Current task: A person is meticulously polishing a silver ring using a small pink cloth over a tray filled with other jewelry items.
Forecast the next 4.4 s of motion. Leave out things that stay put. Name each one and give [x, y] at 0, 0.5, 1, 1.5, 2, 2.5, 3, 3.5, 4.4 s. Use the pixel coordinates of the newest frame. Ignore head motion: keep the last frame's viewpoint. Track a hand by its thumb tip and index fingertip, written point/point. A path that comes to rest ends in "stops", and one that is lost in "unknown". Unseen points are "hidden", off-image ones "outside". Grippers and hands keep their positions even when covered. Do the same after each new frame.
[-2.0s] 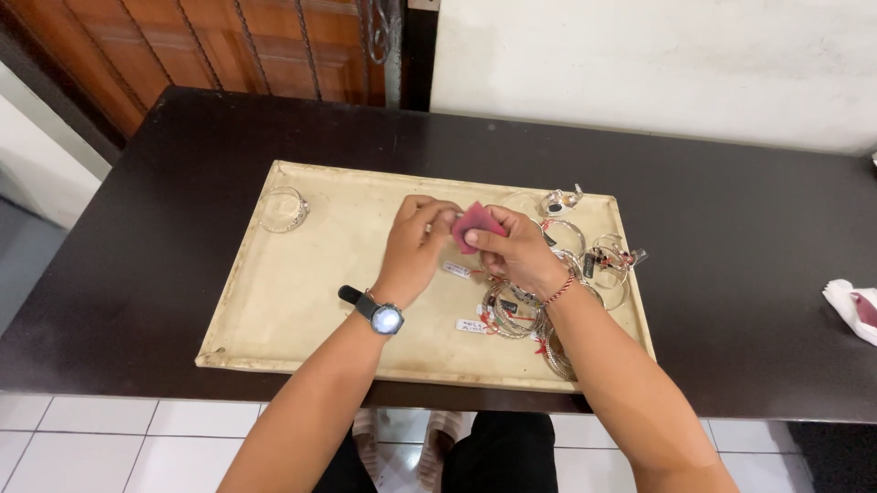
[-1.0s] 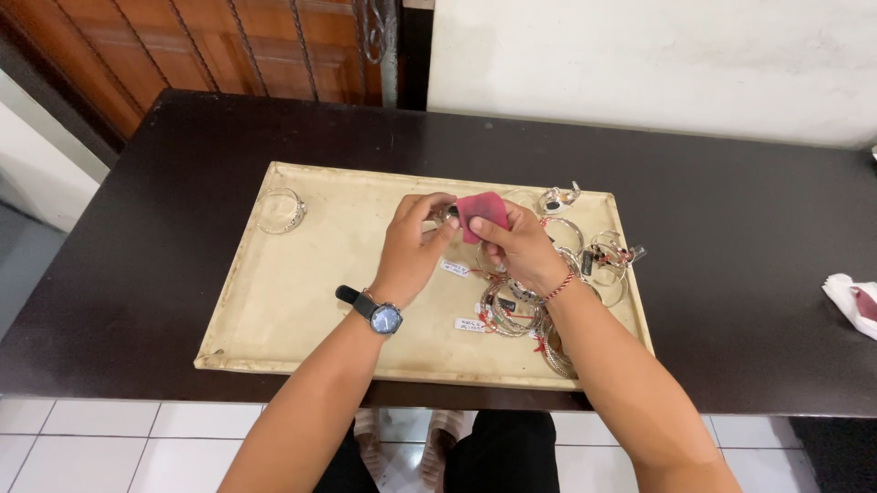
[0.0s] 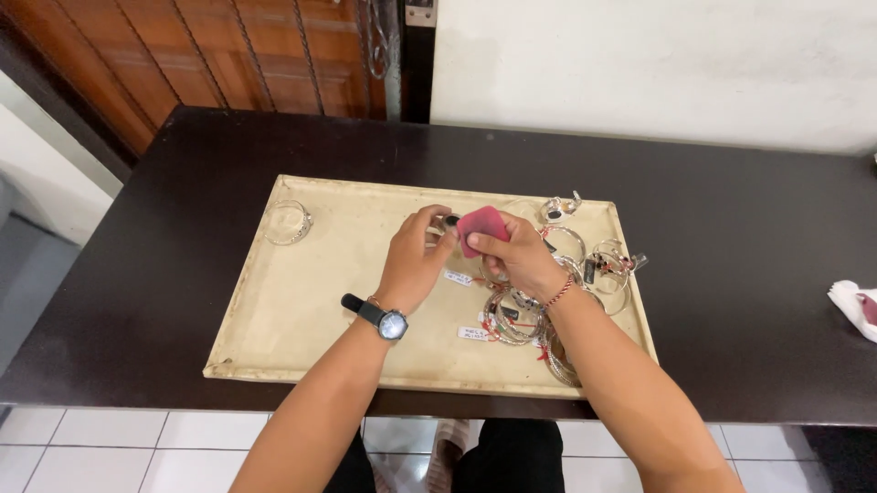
silver cuff bracelet with dark stone: [447, 225] [445, 224] [449, 222] [450, 228] [450, 228] [448, 225] [448, 230] [449, 240] [458, 246]
small pink polishing cloth: [481, 229] [480, 226] [481, 231] [479, 233] [487, 226] [474, 231] [467, 245] stops
left hand: [456, 228]/[447, 211] [457, 225]/[448, 207] [450, 217]/[450, 206] [448, 219]/[455, 211] [438, 214]/[445, 204] [443, 211]/[439, 201] [448, 217]/[452, 211] [453, 225]/[465, 221] [454, 232]/[462, 227]
right hand: [464, 237]/[468, 230] [468, 235]/[473, 231] [463, 244]/[466, 235] [459, 247]/[464, 236] [471, 237]/[473, 224] [482, 234]/[468, 223] [470, 238]/[469, 244] stops

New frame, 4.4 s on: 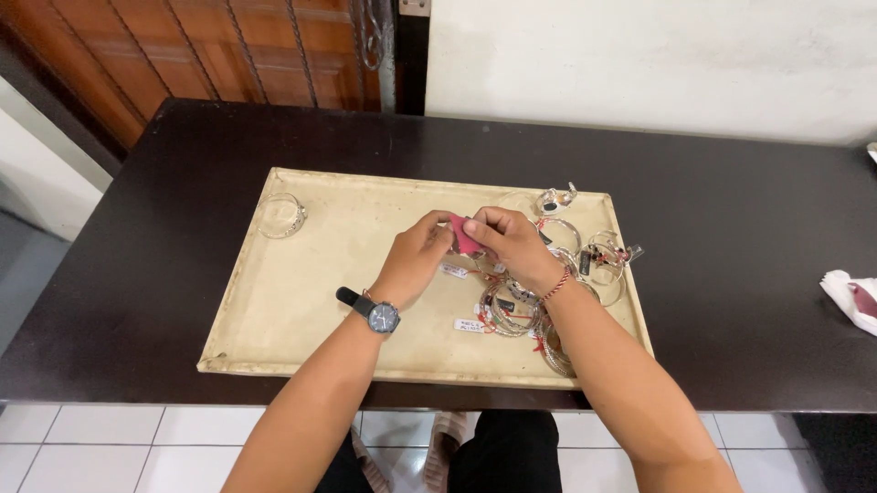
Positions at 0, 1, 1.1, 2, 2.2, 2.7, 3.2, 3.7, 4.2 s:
silver cuff bracelet with dark stone: [454, 238] [456, 242] [456, 240] [452, 226] [448, 218] [446, 213] stops
left hand: [450, 224]/[457, 219] [449, 219]/[450, 229] [445, 217]/[449, 228] [454, 213]/[460, 205] [450, 208]/[459, 204] [447, 208]/[456, 197] [451, 213]/[450, 193] [441, 201]/[452, 197] [450, 205]/[448, 194]

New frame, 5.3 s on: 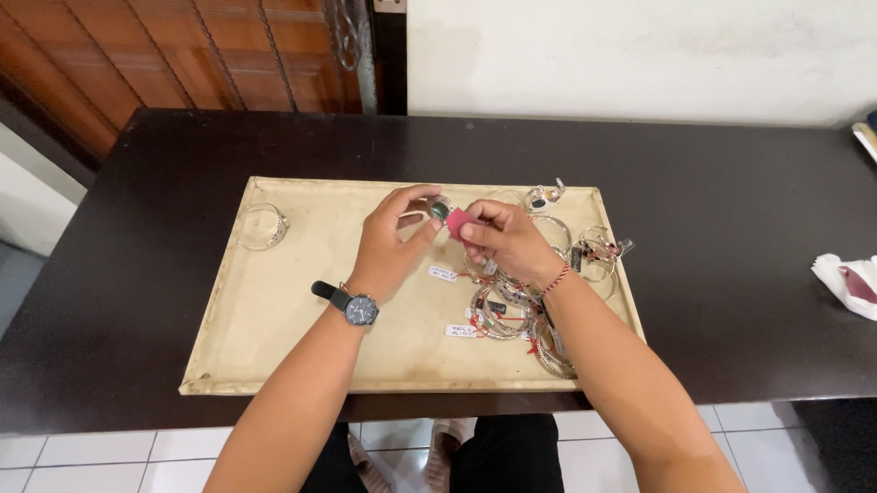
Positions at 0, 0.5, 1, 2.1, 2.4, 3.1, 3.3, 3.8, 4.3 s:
silver cuff bracelet with dark stone: [437, 212] [434, 207] [440, 211] [448, 219] [458, 227] [456, 222] [443, 212] stops
small pink polishing cloth: [460, 225] [459, 221] [456, 222] [468, 218] [460, 210] [470, 203] [471, 212] [468, 212] [459, 214]
left hand: [441, 221]/[439, 188] [438, 217]/[434, 182] [456, 232]/[441, 182] [457, 232]/[448, 187] [465, 238]/[453, 189] [468, 235]/[450, 194] [460, 228]/[436, 190] [452, 220]/[429, 189] [448, 213]/[434, 189]
right hand: [457, 228]/[462, 229] [460, 226]/[463, 227] [456, 225]/[458, 225] [461, 224]/[466, 229] [467, 214]/[472, 225] [468, 211]/[473, 217] [460, 221]/[464, 211] [457, 219]/[481, 175] [463, 209]/[462, 215]

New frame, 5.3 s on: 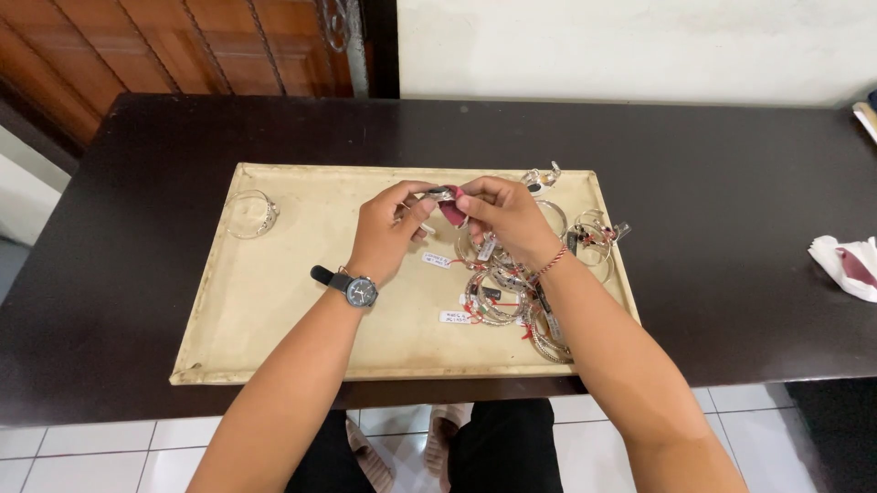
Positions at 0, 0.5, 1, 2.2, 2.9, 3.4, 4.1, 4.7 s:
right hand: [456, 201]/[455, 198] [457, 199]/[455, 189] [456, 204]/[458, 192] [458, 204]/[454, 197] [456, 200]/[460, 207] [457, 199]/[460, 205] [450, 207]/[460, 211] [452, 203]/[463, 220]

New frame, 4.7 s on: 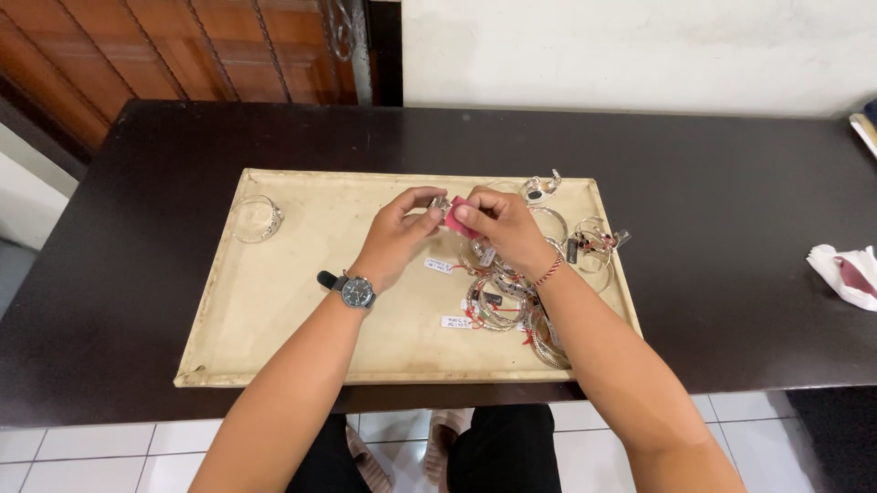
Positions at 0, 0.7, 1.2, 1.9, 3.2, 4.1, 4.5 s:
right hand: [456, 209]/[466, 226] [446, 227]/[458, 225] [444, 239]/[453, 227] [443, 232]/[455, 236] [453, 215]/[452, 209] [471, 200]/[454, 202] [463, 209]/[457, 203]

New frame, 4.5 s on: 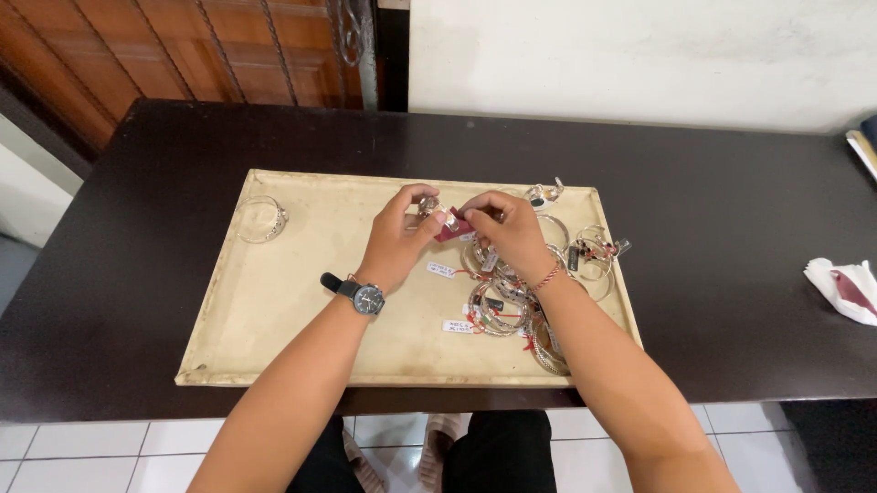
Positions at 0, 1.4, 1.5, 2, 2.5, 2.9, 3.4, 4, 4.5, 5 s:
left hand: [445, 209]/[436, 190] [448, 215]/[423, 198] [440, 207]/[421, 197] [437, 205]/[434, 191] [441, 210]/[438, 205] [449, 216]/[441, 184] [453, 218]/[437, 177] [467, 244]/[455, 188] [463, 249]/[456, 181] [459, 245]/[454, 186]
right hand: [467, 215]/[461, 209] [456, 222]/[456, 215] [457, 219]/[457, 223] [462, 212]/[463, 221] [468, 208]/[471, 216] [461, 214]/[464, 216] [455, 221]/[457, 219] [459, 221]/[462, 227] [452, 227]/[457, 229] [450, 235]/[453, 232]

